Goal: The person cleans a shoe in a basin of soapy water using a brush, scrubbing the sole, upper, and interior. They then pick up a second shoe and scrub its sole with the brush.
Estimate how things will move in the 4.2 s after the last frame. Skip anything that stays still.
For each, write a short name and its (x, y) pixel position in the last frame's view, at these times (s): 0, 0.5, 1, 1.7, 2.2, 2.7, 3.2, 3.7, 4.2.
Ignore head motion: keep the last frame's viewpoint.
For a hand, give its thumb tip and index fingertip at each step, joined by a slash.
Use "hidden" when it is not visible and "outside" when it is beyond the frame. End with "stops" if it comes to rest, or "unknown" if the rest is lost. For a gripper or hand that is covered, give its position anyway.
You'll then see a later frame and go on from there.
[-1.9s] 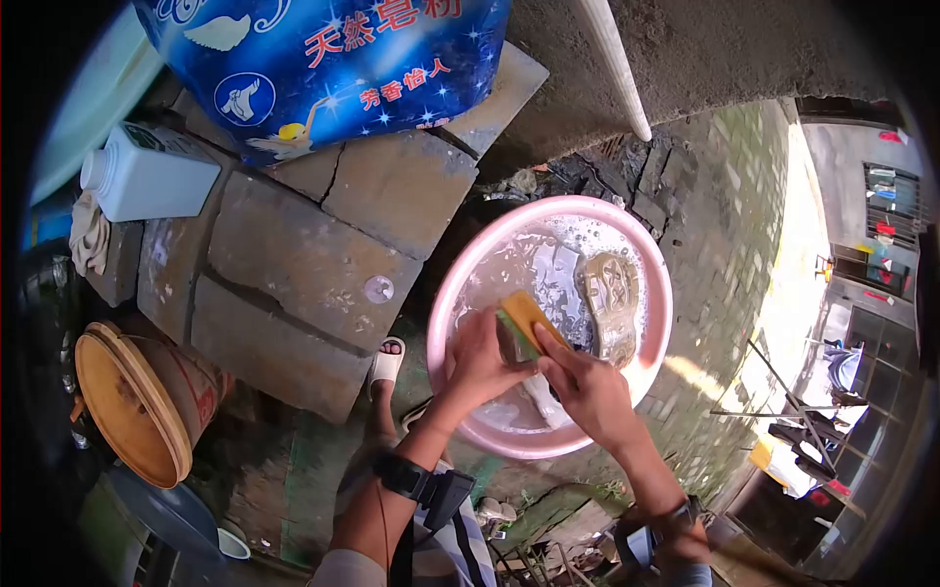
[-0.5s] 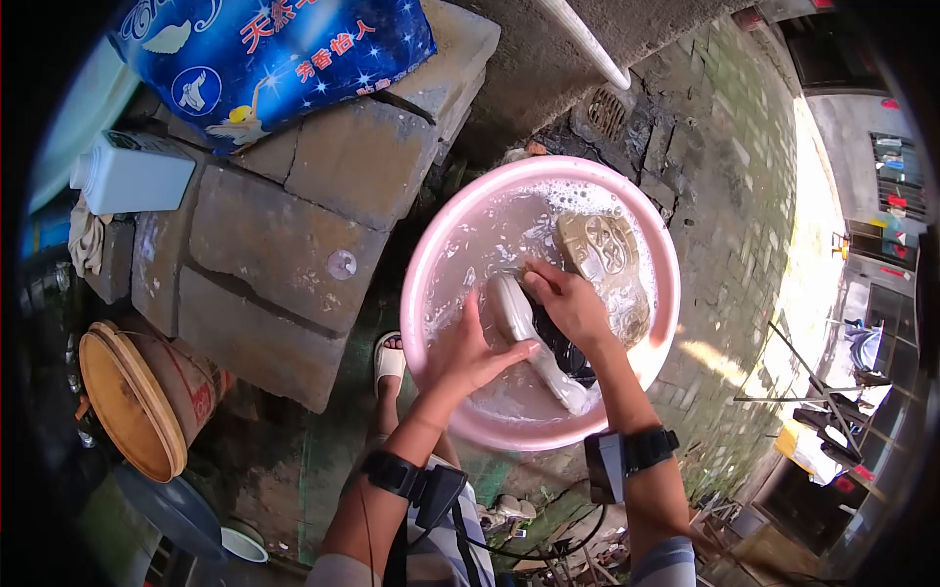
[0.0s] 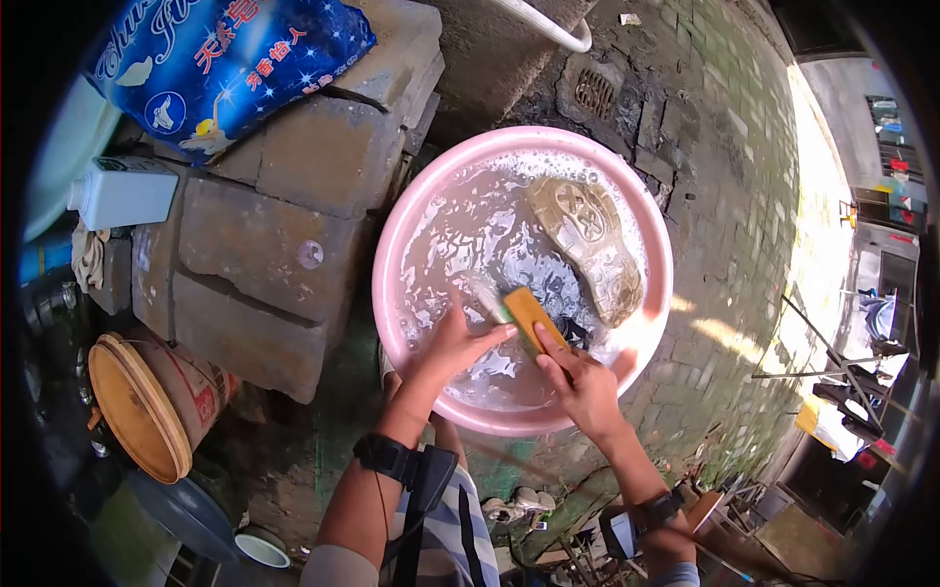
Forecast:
black sneaker with white sole: (507, 311) (505, 301) (494, 320) (509, 319) (517, 319) (536, 318) (515, 327) (498, 345) (519, 340)
wooden scrub brush with green bristles: (538, 329) (485, 285) (512, 299) (604, 366) (565, 341) (547, 393) (567, 283) (562, 305) (571, 273)
left hand: (509, 335)/(450, 278) (505, 328)/(482, 297) (490, 344)/(455, 273) (475, 337)/(464, 294) (493, 383)/(489, 358) (520, 386)/(506, 363) (517, 383)/(497, 360) (523, 289)/(504, 256) (531, 297)/(515, 264)
right hand: (541, 366)/(540, 333) (490, 315)/(486, 280) (520, 325)/(518, 298) (601, 404)/(609, 372) (560, 374)/(565, 343) (545, 430)/(551, 393) (559, 302)/(565, 277) (563, 344)/(568, 312) (573, 290)/(567, 275)

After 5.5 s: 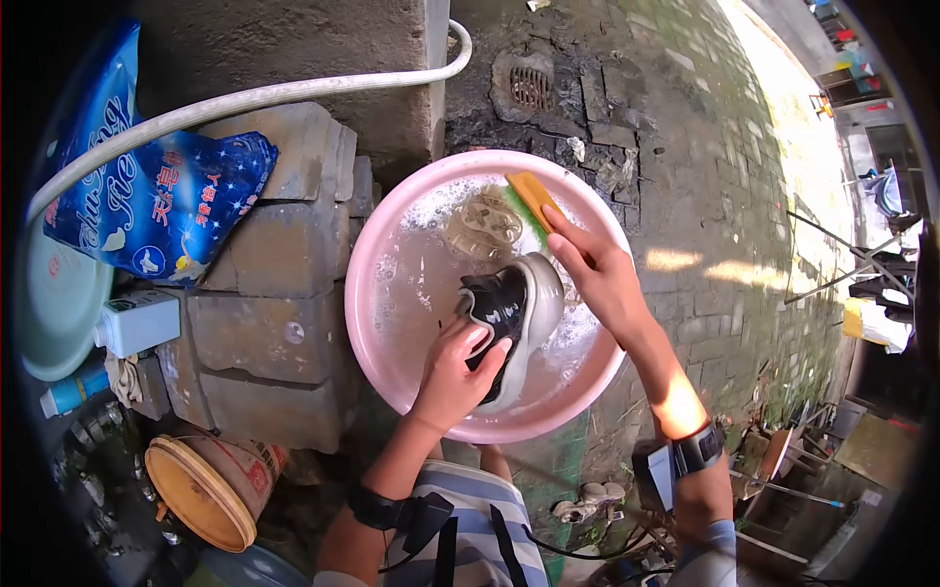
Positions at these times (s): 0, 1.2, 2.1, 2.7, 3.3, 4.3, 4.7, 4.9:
black sneaker with white sole: (508, 323) (488, 336) (520, 346) (505, 368) (482, 361) (477, 350) (488, 370) (495, 358)
wooden scrub brush with green bristles: (540, 208) (536, 322) (579, 272) (511, 264) hidden (555, 348) (487, 313) (551, 277)
left hand: (504, 341)/(494, 338) (506, 335)/(514, 321) (530, 350)/(530, 324) (533, 371)/(535, 342) (512, 382)/(511, 356) (510, 366)/(503, 340) (536, 389)/(537, 373) (525, 380)/(524, 358)
right hand: (550, 249)/(548, 222) (540, 375)/(541, 331) (592, 326)/(589, 277) (535, 311)/(526, 269) (531, 374)/(534, 366) (572, 401)/(566, 361) (502, 342)/(489, 318) (569, 308)/(559, 274)

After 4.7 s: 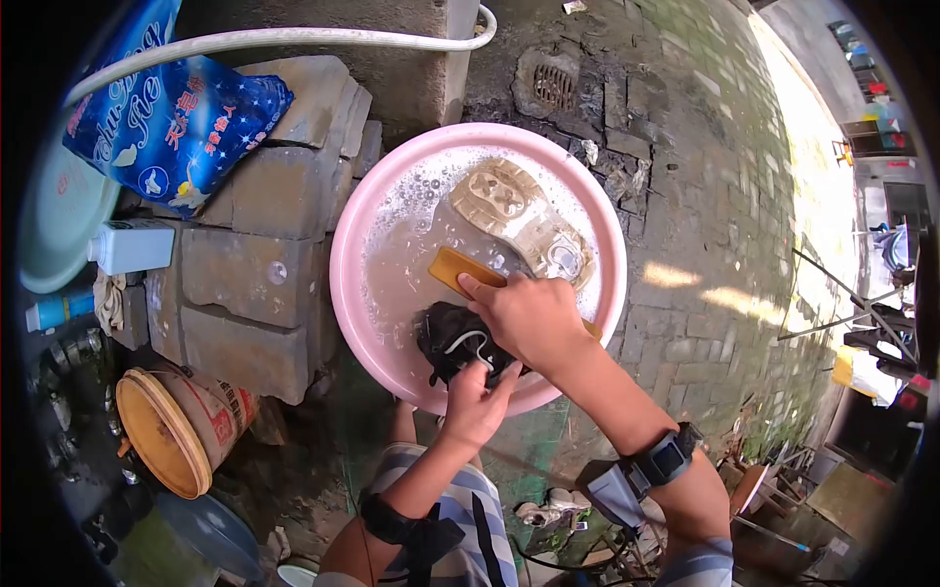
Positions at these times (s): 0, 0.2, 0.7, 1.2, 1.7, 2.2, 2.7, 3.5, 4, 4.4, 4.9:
black sneaker with white sole: (461, 338) (469, 323) (470, 346) (430, 290) (438, 312) (420, 293) (441, 298) (415, 301) (426, 304) (436, 299) (439, 291)
wooden scrub brush with green bristles: (467, 276) (536, 246) (488, 291) (463, 338) (474, 307) (482, 283) (490, 291) (465, 292) (473, 284) (482, 285) (467, 270)
left hand: (508, 365)/(511, 349) (497, 350)/(499, 329) (498, 400)/(498, 386) (478, 382)/(486, 362) (452, 375)/(461, 361) (455, 397)/(473, 372) (432, 337)/(425, 316) (412, 357)/(409, 342) (410, 334)/(411, 326) (428, 340)/(401, 316) (435, 335)/(436, 308)
right hand: (478, 307)/(469, 282) (550, 279)/(545, 245) (496, 306)/(491, 288) (483, 374)/(474, 344) (469, 290)/(478, 276) (485, 330)/(493, 293) (480, 334)/(476, 308) (466, 339)/(478, 293) (465, 333)/(472, 296) (482, 333)/(487, 292) (467, 323)/(479, 288)

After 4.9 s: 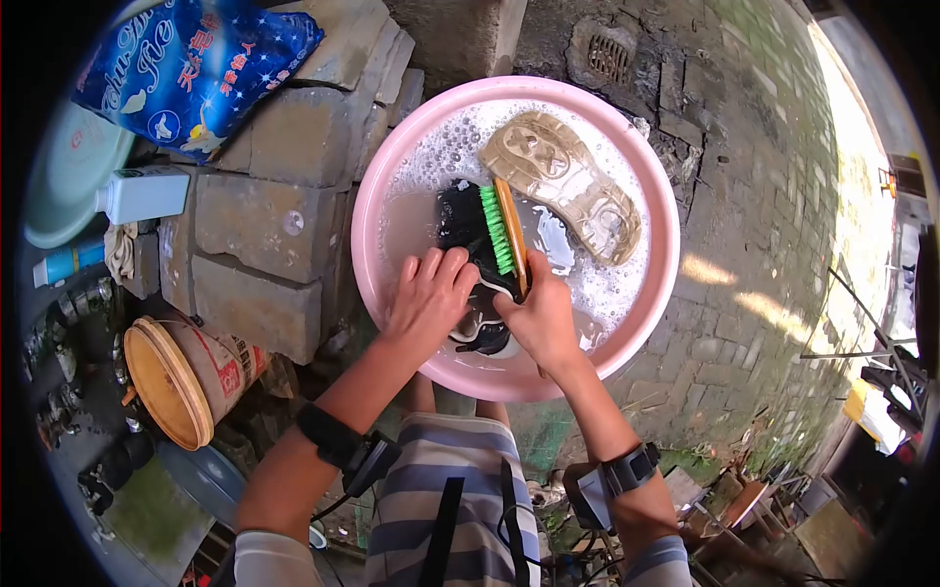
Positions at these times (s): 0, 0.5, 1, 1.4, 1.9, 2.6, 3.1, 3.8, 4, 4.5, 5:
black sneaker with white sole: (473, 257) (459, 262) (485, 238) (487, 228) (486, 235) (492, 251) (488, 239) (489, 226) (483, 246) (476, 241) (503, 251)
wooden scrub brush with green bristles: (507, 238) (486, 233) (571, 254) (601, 289) (535, 278) (551, 346) (552, 332) (521, 327) (510, 310) (513, 328) (522, 321)
left hand: (463, 305)/(468, 277) (442, 285)/(444, 273) (471, 281)/(463, 272) (485, 276)/(475, 268) (495, 298)/(491, 292) (458, 286)/(442, 262) (459, 272)/(487, 283) (454, 251)/(490, 258) (452, 271)/(494, 271) (450, 271)/(485, 268) (471, 272)/(504, 269)
right hand: (500, 296)/(518, 259) (504, 285)/(518, 232) (540, 296)/(567, 273) (591, 332)/(625, 286) (523, 302)/(524, 261) (532, 318)/(519, 308) (556, 287)/(521, 301) (527, 352)/(533, 319) (508, 332)/(513, 314) (517, 391)/(522, 342) (517, 339)/(524, 330)

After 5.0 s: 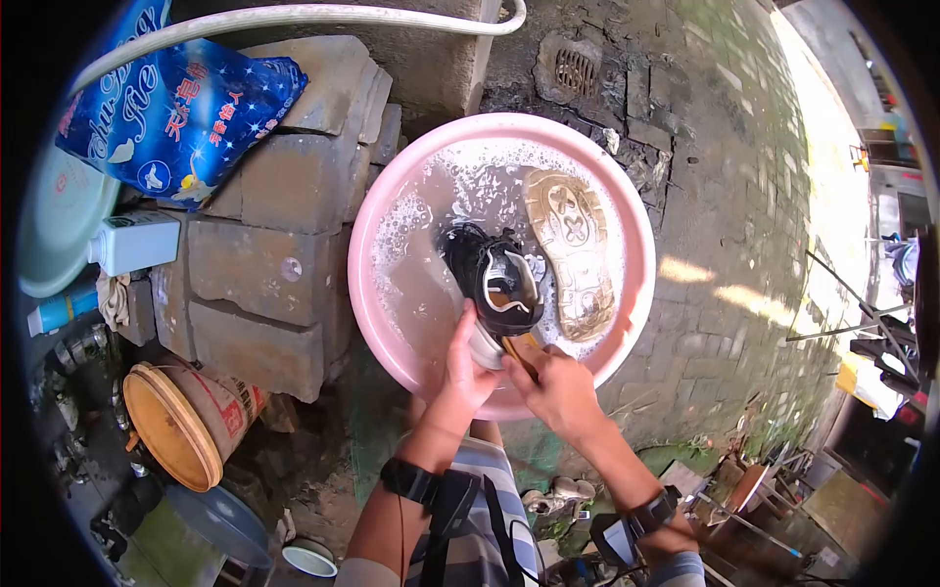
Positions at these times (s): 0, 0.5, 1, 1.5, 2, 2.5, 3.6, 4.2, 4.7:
black sneaker with white sole: (492, 282) (490, 283) (489, 276) (471, 265) (492, 271) (492, 265) (483, 275) (483, 286) (486, 301)
wooden scrub brush with green bristles: (515, 346) (505, 341) (506, 337) (513, 340) hidden hidden (479, 297) (483, 347) (493, 338)
left hand: (464, 304)/(493, 298) (457, 307)/(486, 303) (458, 309)/(485, 305) (451, 295)/(489, 299) (471, 301)/(498, 300) (468, 293)/(503, 287) (455, 302)/(491, 298) (450, 312)/(484, 306) (445, 318)/(483, 319)
right hand: (513, 363)/(519, 354) (495, 358)/(506, 350) (489, 360)/(507, 338) (504, 389)/(513, 359) (512, 348)/(509, 323) (522, 322)/(517, 310) (505, 354)/(499, 326) (487, 407)/(489, 357) (515, 329)/(523, 324)

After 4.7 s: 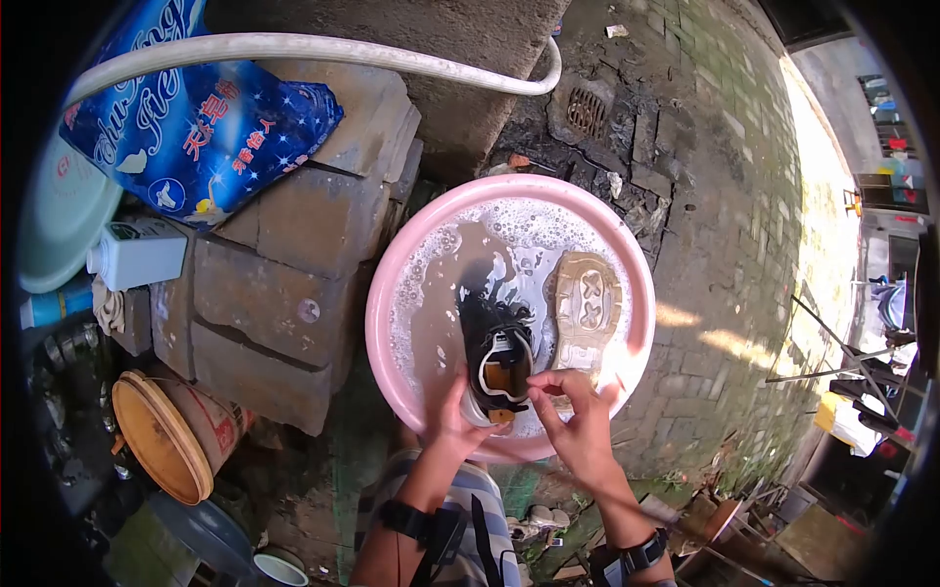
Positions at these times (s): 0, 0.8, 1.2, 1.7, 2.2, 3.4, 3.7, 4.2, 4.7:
black sneaker with white sole: (495, 352) (499, 335) (490, 339) (493, 337) (489, 347) (504, 367) (504, 363) (509, 360) (511, 366)
wooden scrub brush with green bristles: (499, 387) hidden hidden (491, 414) hidden (524, 440) (520, 429) (524, 429) (529, 430)
left hand: (456, 367)/(490, 369) (477, 370)/(473, 355) (469, 369)/(457, 356) (468, 371)/(463, 359) (463, 372)/(470, 366) (474, 381)/(497, 382) (471, 378)/(493, 374) (478, 379)/(505, 380) (478, 379)/(498, 380)
right hand: (530, 391)/(537, 386) (545, 339)/(542, 347) (502, 387)/(505, 378) (501, 380)/(501, 375) (500, 379)/(485, 367) (497, 377)/(486, 362) (492, 374)/(483, 364) (492, 352)/(489, 329) (505, 375)/(496, 369)

